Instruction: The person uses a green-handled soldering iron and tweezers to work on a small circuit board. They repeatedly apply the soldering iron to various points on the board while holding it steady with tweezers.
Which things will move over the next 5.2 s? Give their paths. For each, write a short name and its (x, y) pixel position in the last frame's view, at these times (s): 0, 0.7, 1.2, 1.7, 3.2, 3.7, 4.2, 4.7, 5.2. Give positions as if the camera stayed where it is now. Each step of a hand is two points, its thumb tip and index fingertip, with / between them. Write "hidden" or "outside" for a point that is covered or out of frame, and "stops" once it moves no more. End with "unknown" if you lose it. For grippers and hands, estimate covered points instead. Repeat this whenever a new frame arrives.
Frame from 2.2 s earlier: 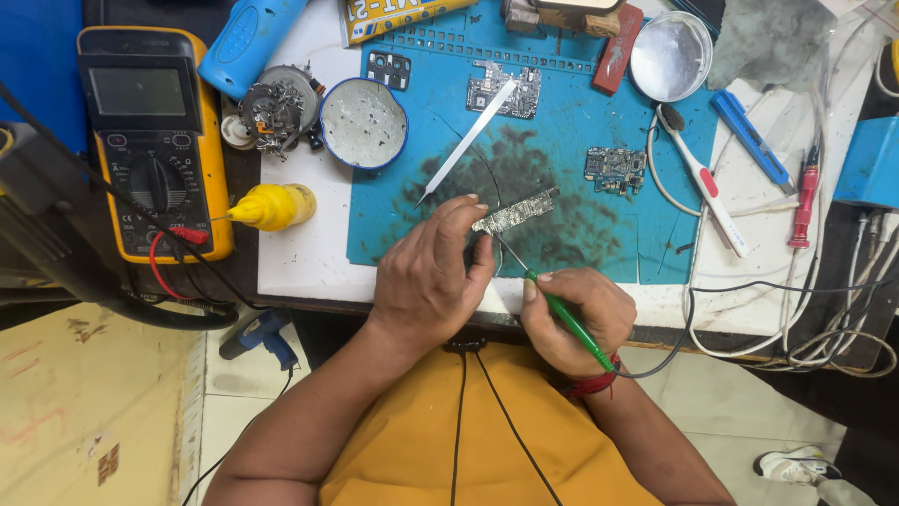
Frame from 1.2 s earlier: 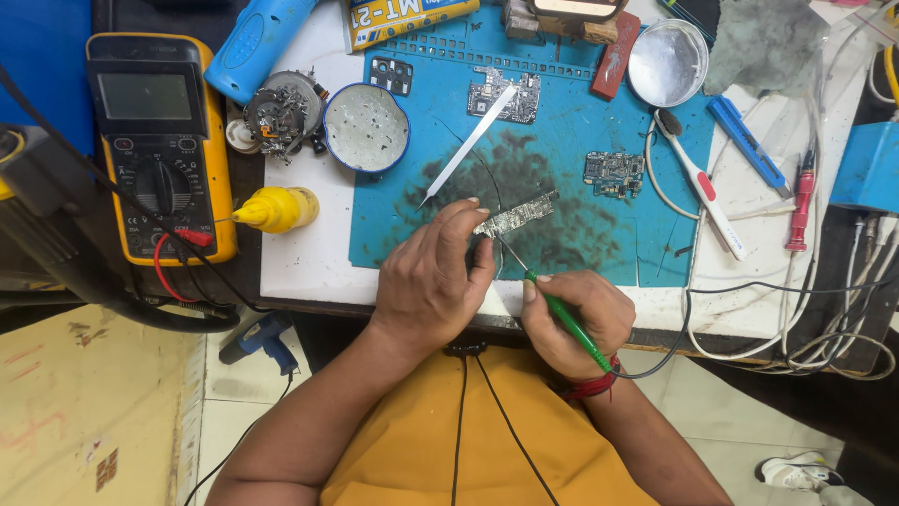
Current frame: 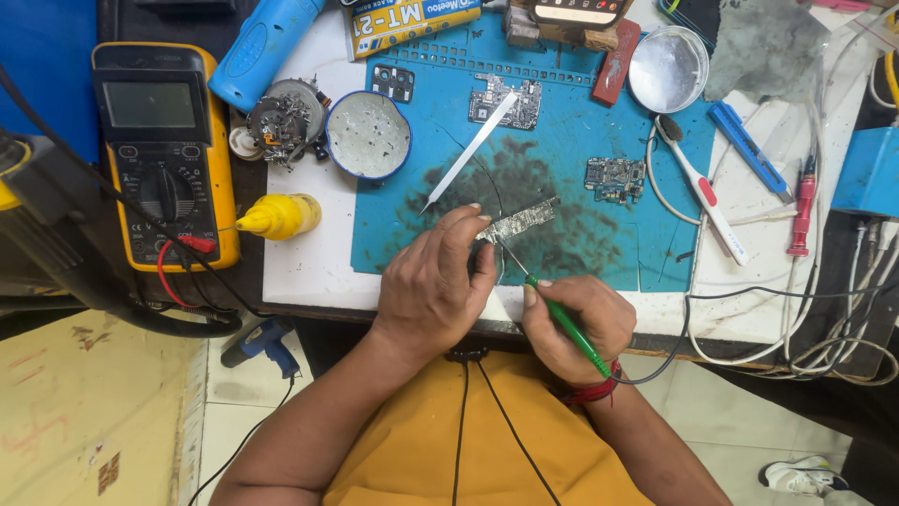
green-handled soldering iron: (556, 312) (555, 312) (558, 309) (556, 309) (581, 297) (576, 306) (571, 312) (566, 316) (561, 318)
metal tweezers: (471, 150) (471, 150) (471, 150) (471, 150) (471, 150) (479, 142) (416, 270) (366, 206) (374, 193)
left hand: (487, 246)/(474, 215) (487, 245)/(476, 214) (487, 244)/(476, 217) (488, 244)/(476, 217) (468, 275)/(459, 254) (464, 178)/(460, 156) (440, 248)/(431, 227) (393, 173)/(373, 176) (395, 167)/(377, 176)
right hand: (532, 286)/(545, 285) (532, 286)/(545, 285) (531, 285)/(545, 284) (533, 285)/(547, 283) (560, 284)/(577, 267) (556, 290)/(570, 275) (552, 297)/(564, 283) (546, 298)/(557, 287) (540, 301)/(554, 292)

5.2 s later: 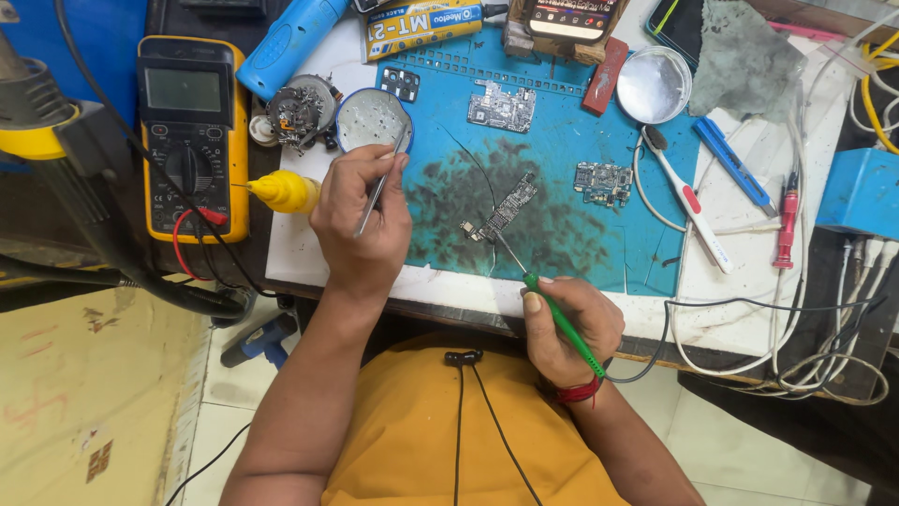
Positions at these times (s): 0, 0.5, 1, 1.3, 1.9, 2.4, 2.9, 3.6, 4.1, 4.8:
green-handled soldering iron: (552, 308) (565, 293) (569, 298) (566, 298) (562, 298) (562, 299) (561, 298) (567, 290) stops
metal tweezers: (382, 180) (400, 241) (440, 271) stops
left hand: (402, 160)/(385, 164) (435, 230)/(418, 227) (471, 258)/(450, 256) (472, 257)/(452, 254) (477, 258)/(455, 253) (474, 256)/(454, 253) stops
right hand: (533, 292)/(546, 282) (550, 281)/(560, 265) (548, 278)/(561, 272) (547, 279)/(560, 275) (541, 277)/(552, 277) (539, 277)/(549, 277) (539, 279)/(550, 278) (547, 270)/(554, 268) stops

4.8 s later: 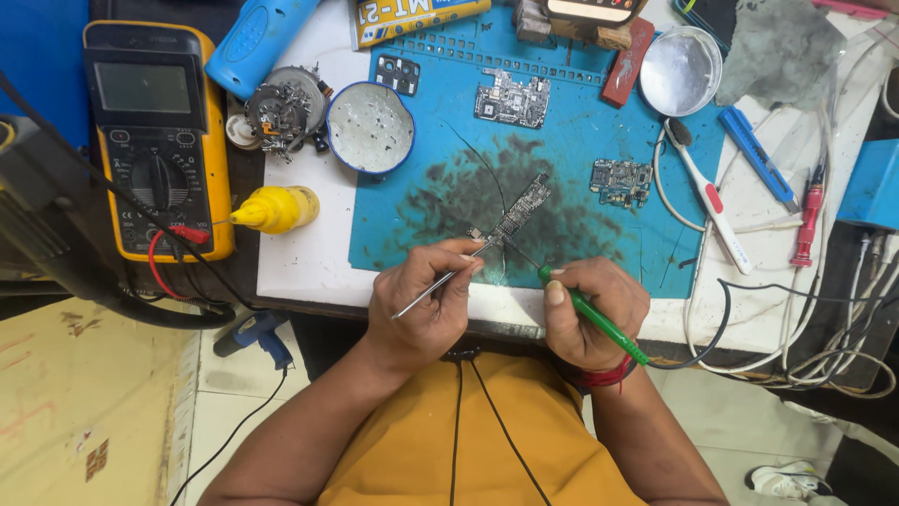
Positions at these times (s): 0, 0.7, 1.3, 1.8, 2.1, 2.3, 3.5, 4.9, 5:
green-handled soldering iron: (576, 299) (573, 299) (576, 300) (579, 258) (565, 242) (570, 256) (578, 281) stops
long narrow circuit board: (520, 209) (520, 209) (520, 209) (520, 217) (512, 235) (521, 236) (522, 227) stops
metal tweezers: (444, 280) (445, 279) (445, 281) (435, 280) (413, 274) (418, 269) (449, 227) stops
left hand: (476, 264)/(456, 259) (477, 264)/(455, 260) (476, 266)/(457, 261) (469, 265)/(449, 257) (449, 266)/(442, 244) (459, 261)/(453, 237) (486, 218)/(481, 208) stops
right hand: (553, 278)/(563, 278) (552, 278)/(561, 279) (554, 277)/(562, 280) (559, 249)/(550, 232) (527, 253)/(536, 222) (528, 261)/(546, 234) (554, 257)/(566, 256) stops

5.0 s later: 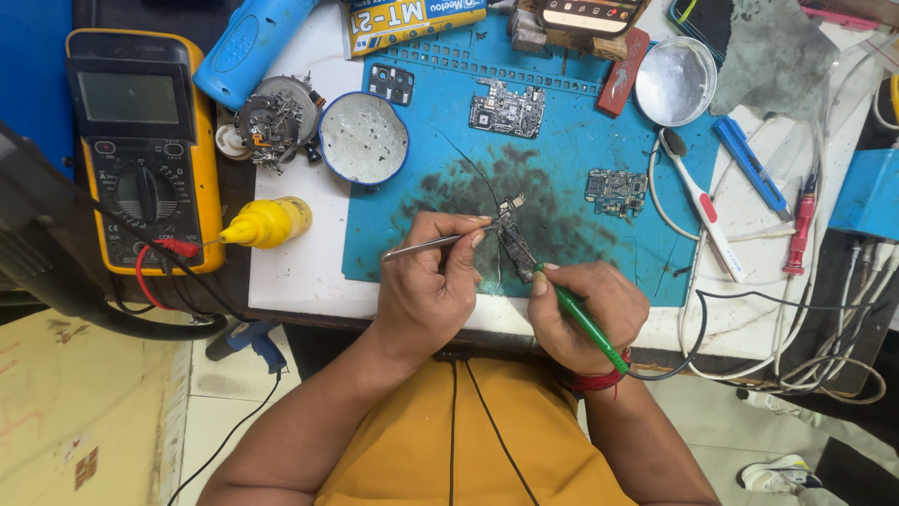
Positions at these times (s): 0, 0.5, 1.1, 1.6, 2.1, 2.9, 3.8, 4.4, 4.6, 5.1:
green-handled soldering iron: (563, 297) (563, 299) (565, 303) (564, 298) (562, 298) (560, 302) (557, 305) (538, 281) (552, 269) (572, 294)
long narrow circuit board: (514, 240) (514, 240) (514, 240) (514, 240) (514, 240) (514, 240) (514, 240) (499, 256) (512, 257) (514, 225)
metal tweezers: (441, 242) (441, 242) (440, 245) (440, 241) (439, 242) (439, 242) (441, 243) (418, 255) (412, 263) (418, 265)
left hand: (477, 234)/(473, 224) (477, 234)/(473, 225) (473, 235)/(469, 225) (474, 235)/(469, 226) (474, 235)/(471, 225) (472, 233)/(470, 223) (474, 235)/(469, 226) (457, 248)/(447, 235) (452, 257)/(441, 244) (458, 258)/(450, 252)
right hand: (541, 273)/(555, 273) (539, 274)/(553, 275) (543, 276)/(553, 275) (541, 274)/(551, 275) (539, 275)/(552, 274) (536, 274)/(549, 274) (535, 280)/(551, 279) (530, 276)/(517, 245) (538, 275)/(531, 239) (552, 293)/(574, 248)

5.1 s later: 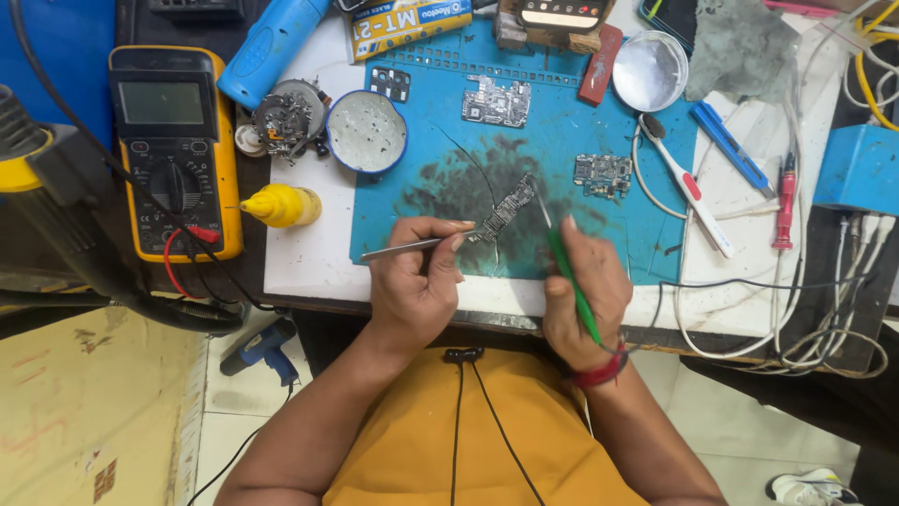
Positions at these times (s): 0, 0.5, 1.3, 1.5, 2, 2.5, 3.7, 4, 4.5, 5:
green-handled soldering iron: (565, 264) (565, 294) (559, 292) (557, 293) (559, 299) (559, 298) (569, 297) (579, 287) (607, 309) (539, 242)
long narrow circuit board: (506, 209) (506, 209) (506, 209) (506, 209) (506, 209) (506, 209) (506, 209) (506, 209) (506, 209) (497, 227)
left hand: (457, 237)/(450, 232) (469, 237)/(460, 232) (466, 236)/(459, 229) (467, 235)/(458, 230) (466, 237)/(458, 230) (467, 236)/(458, 228) (466, 236)/(458, 229) (467, 233)/(462, 227) (461, 241)/(454, 226) (444, 254)/(432, 241)
right hand: (547, 265)/(564, 220) (544, 274)/(554, 272) (537, 275)/(548, 273) (535, 275)/(547, 273) (535, 276)/(546, 274) (535, 277)/(546, 273) (548, 276)/(557, 272) (565, 267)/(570, 260) (589, 276)/(597, 271) (527, 246)/(518, 209)

